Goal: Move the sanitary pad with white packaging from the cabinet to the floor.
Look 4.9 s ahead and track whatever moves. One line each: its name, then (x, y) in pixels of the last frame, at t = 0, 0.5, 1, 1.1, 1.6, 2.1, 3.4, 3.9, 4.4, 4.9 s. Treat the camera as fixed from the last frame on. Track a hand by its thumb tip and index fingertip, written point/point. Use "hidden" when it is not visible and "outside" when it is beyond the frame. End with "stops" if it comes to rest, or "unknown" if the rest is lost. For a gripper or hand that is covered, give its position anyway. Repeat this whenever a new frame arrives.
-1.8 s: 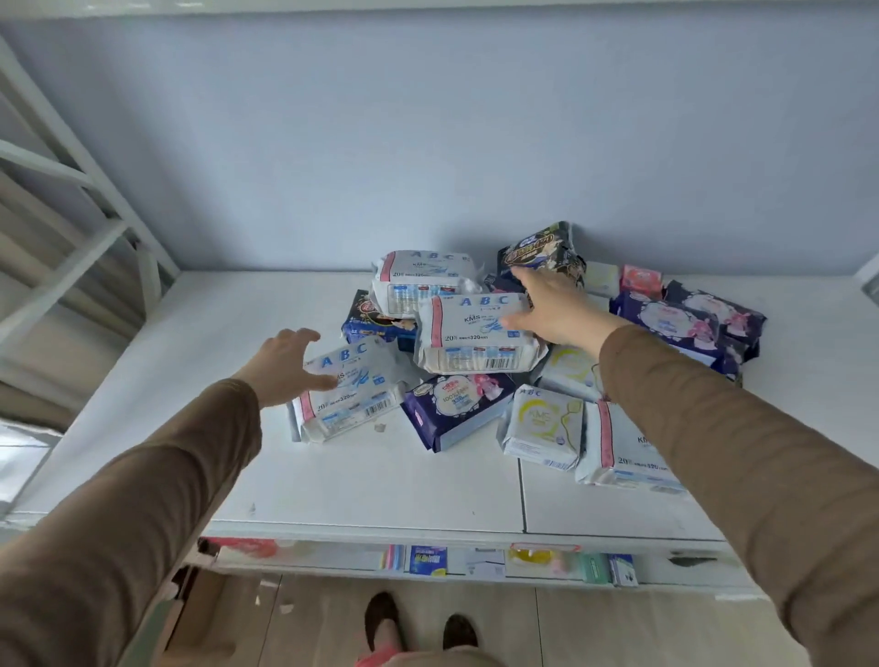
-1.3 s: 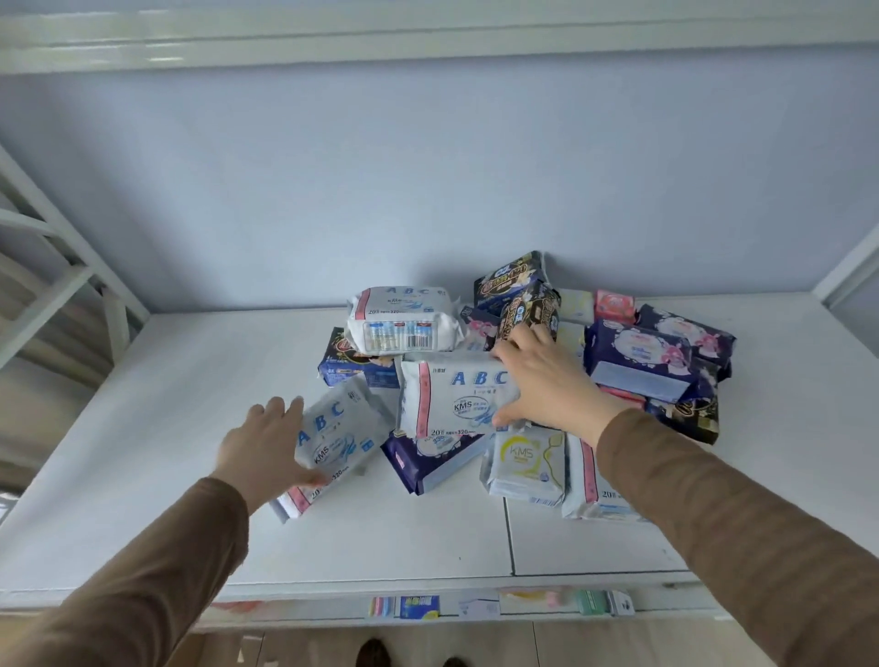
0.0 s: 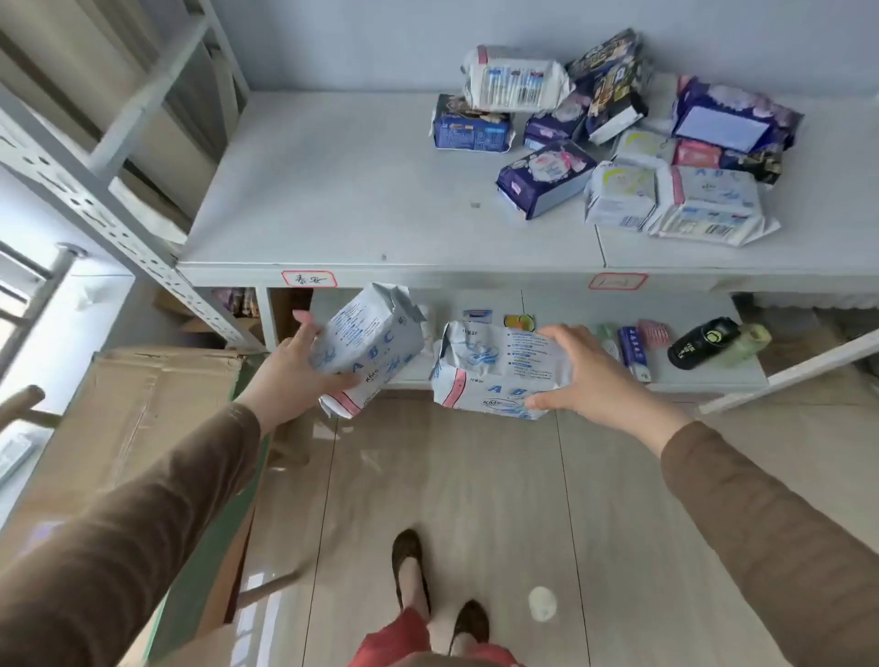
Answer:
white ABC sanitary pad pack: (368, 344) (384, 457) (399, 451) (401, 445) (408, 435) stops
white ABC sanitary pad pack: (500, 370) (457, 504) (412, 495) (409, 489) (403, 463) (408, 457) stops
white ABC sanitary pad pack: (515, 80) (515, 80) (515, 80) (515, 80) (515, 80) (515, 80) (515, 80) (515, 80) (511, 89) (537, 101)
left hand: (360, 379)/(327, 329) (377, 482)/(353, 449) (384, 469)/(378, 441) (387, 460)/(380, 435) (377, 442)/(389, 416) (381, 482)/(385, 454) (504, 236)/(500, 199) (527, 70)/(512, 40) (497, 84)/(463, 34) (521, 129)/(506, 91)
right hand: (524, 405)/(535, 334) (475, 528)/(479, 479) (428, 513)/(429, 482) (426, 504)/(425, 477) (421, 475)/(419, 451) (444, 486)/(443, 464) (582, 226)/(593, 193) (640, 106)/(638, 79) (694, 75)/(685, 62) (709, 189)/(703, 165)

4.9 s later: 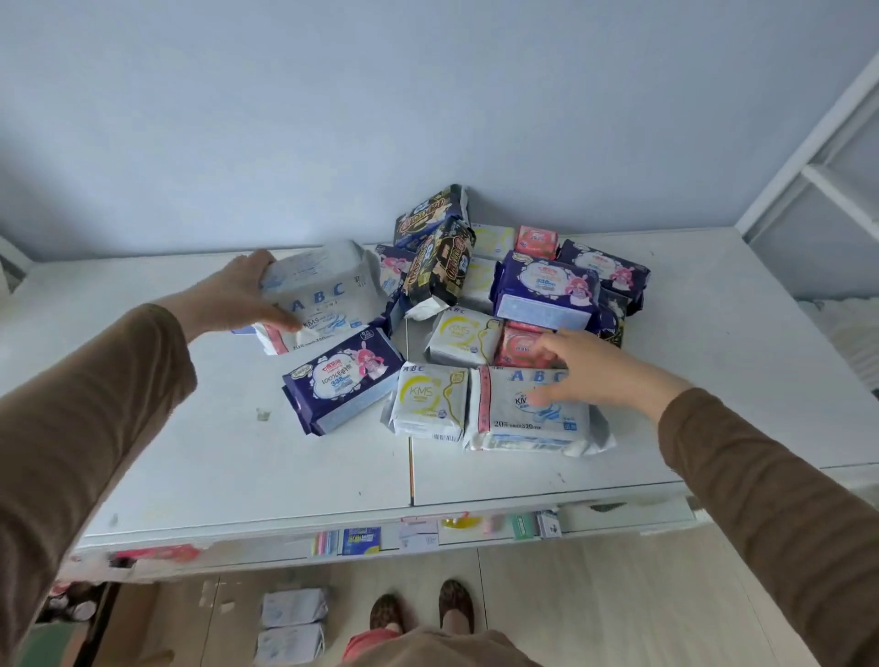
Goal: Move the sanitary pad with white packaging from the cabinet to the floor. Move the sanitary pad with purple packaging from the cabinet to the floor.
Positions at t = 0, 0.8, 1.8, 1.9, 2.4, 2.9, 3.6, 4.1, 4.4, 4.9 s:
white ABC sanitary pad pack: (319, 294) (306, 435) outside outside outside outside stops
white ABC sanitary pad pack: (536, 408) (517, 475) outside outside outside outside outside stops
left hand: (298, 330)/(280, 285) (268, 521)/(243, 445) outside outside outside outside outside outside outside (376, 620)/(368, 548)
right hand: (526, 401)/(527, 356) (523, 525)/(575, 452) outside outside outside outside outside outside outside (480, 613)/(491, 544)

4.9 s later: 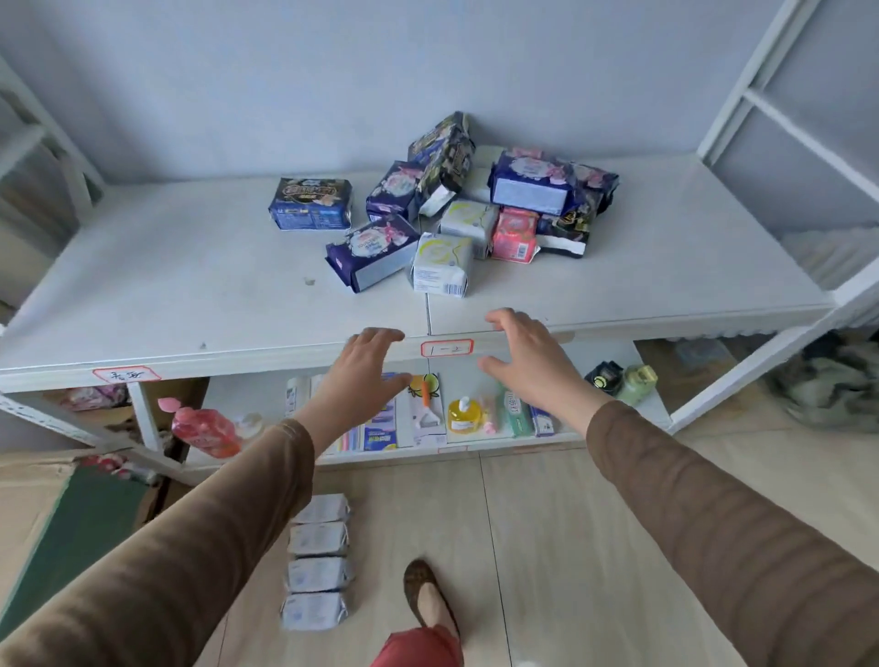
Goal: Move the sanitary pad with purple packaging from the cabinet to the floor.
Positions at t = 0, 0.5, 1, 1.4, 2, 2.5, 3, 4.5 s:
purple sanitary pad pack: (374, 250) (374, 250) (379, 253) (380, 254) (348, 247) (303, 368) (318, 536) (381, 500)
purple sanitary pad pack: (396, 191) (396, 191) (396, 191) (390, 193) (370, 178) (372, 267) (427, 473) (380, 524)
left hand: (409, 372)/(401, 332) (372, 259)/(357, 230) (382, 257)/(357, 239) (385, 259)/(363, 254) (353, 260)/(321, 246) (293, 379)/(275, 360) (313, 552)/(300, 518) (356, 506)/(370, 481)
right hand: (482, 357)/(489, 319) (424, 210)/(427, 190) (403, 176)/(408, 153) (393, 198)/(388, 162) (370, 166)/(381, 145) (387, 259)/(406, 237) (437, 482)/(450, 448) (402, 533)/(395, 514)

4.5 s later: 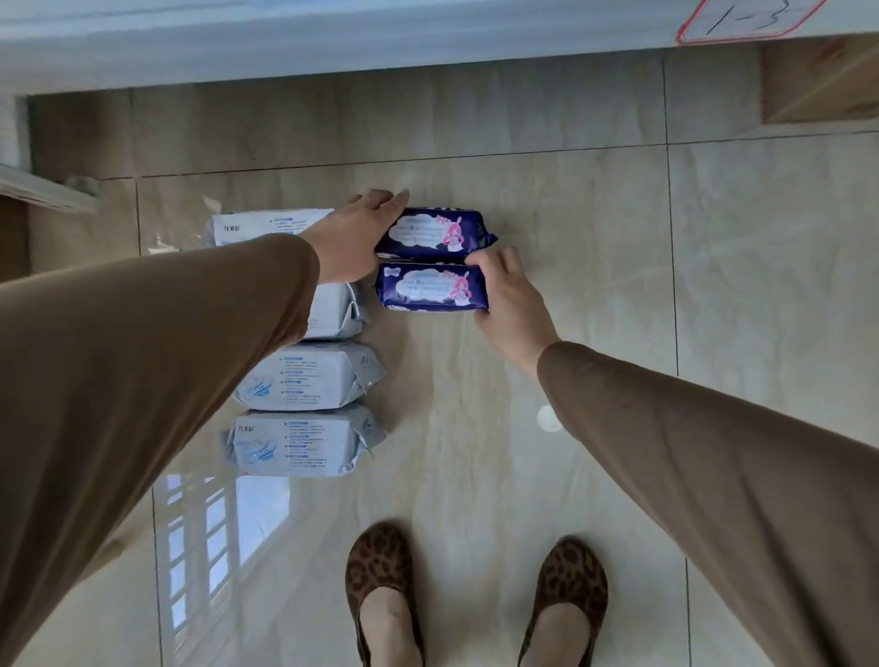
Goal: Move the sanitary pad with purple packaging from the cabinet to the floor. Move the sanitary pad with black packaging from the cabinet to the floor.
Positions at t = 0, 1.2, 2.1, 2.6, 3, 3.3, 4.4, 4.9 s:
purple sanitary pad pack: (433, 232) (458, 217) stops

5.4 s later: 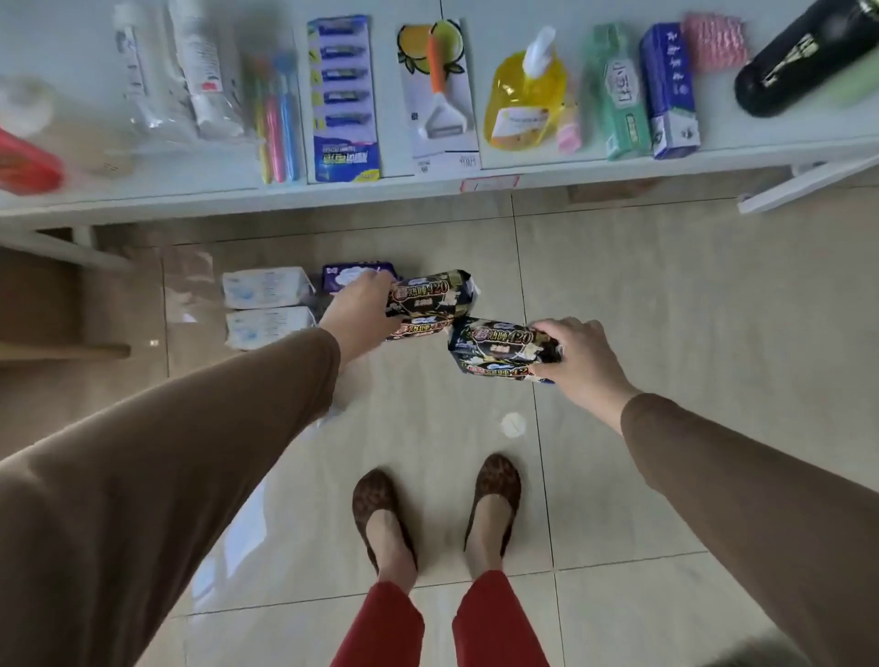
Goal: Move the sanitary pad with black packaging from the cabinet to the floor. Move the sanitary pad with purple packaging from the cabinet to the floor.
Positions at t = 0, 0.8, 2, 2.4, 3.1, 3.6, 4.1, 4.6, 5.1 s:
black and blue sanitary pad pack: (429, 304) (446, 273) hidden (443, 272) stops
black and blue sanitary pad pack: (504, 349) (446, 309) stops
left hand: (398, 322)/(391, 295) (419, 287)/(423, 258) unknown
right hand: (537, 366)/(525, 330) (480, 322)/(466, 299) unknown

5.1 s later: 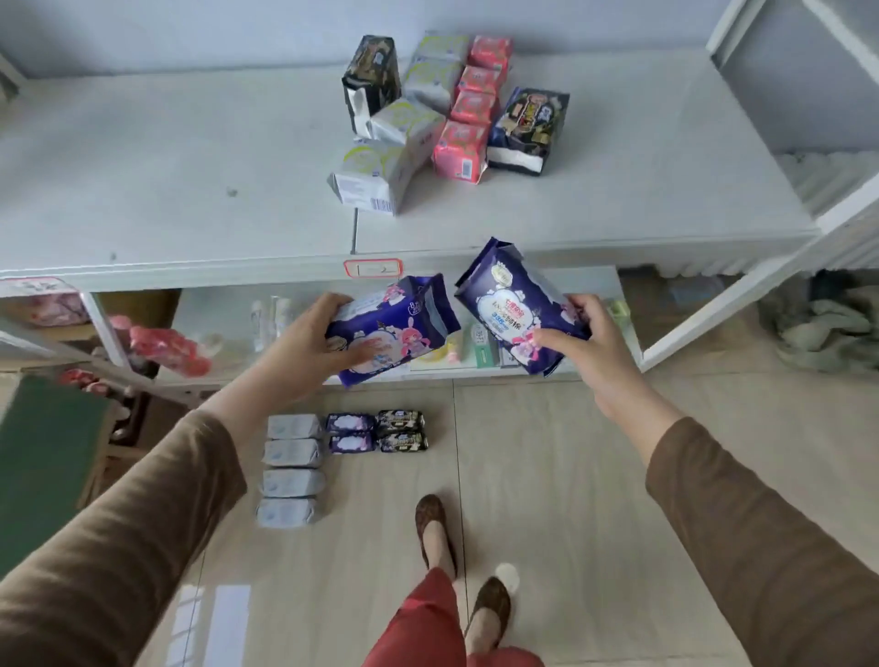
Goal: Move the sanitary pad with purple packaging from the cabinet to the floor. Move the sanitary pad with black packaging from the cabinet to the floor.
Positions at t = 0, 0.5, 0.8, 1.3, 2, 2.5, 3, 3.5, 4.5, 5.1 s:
purple sanitary pad pack: (393, 327) (293, 468) (284, 483) (345, 480) (344, 468) stops
purple sanitary pad pack: (521, 307) (403, 497) (349, 535) (351, 521) (341, 495) (345, 492) (345, 492) (345, 492) (345, 492) hidden
left hand: (373, 349)/(356, 312) (264, 489)/(269, 449) (266, 498)/(267, 468) (323, 486)/(326, 473) (322, 476)/(326, 457) (305, 497)/(311, 481) (278, 499)/(285, 466) (354, 444)/(360, 390) (421, 156)/(410, 114) (395, 101)/(342, 77)
right hand: (533, 335)/(554, 302) (417, 523)/(426, 490) (362, 560)/(371, 524) (368, 537)/(368, 513) (362, 505)/(358, 489) (355, 508)/(359, 485) (334, 496)/(350, 469) (417, 449)/(441, 405) (531, 143)/(563, 131) (517, 109)/(554, 104)

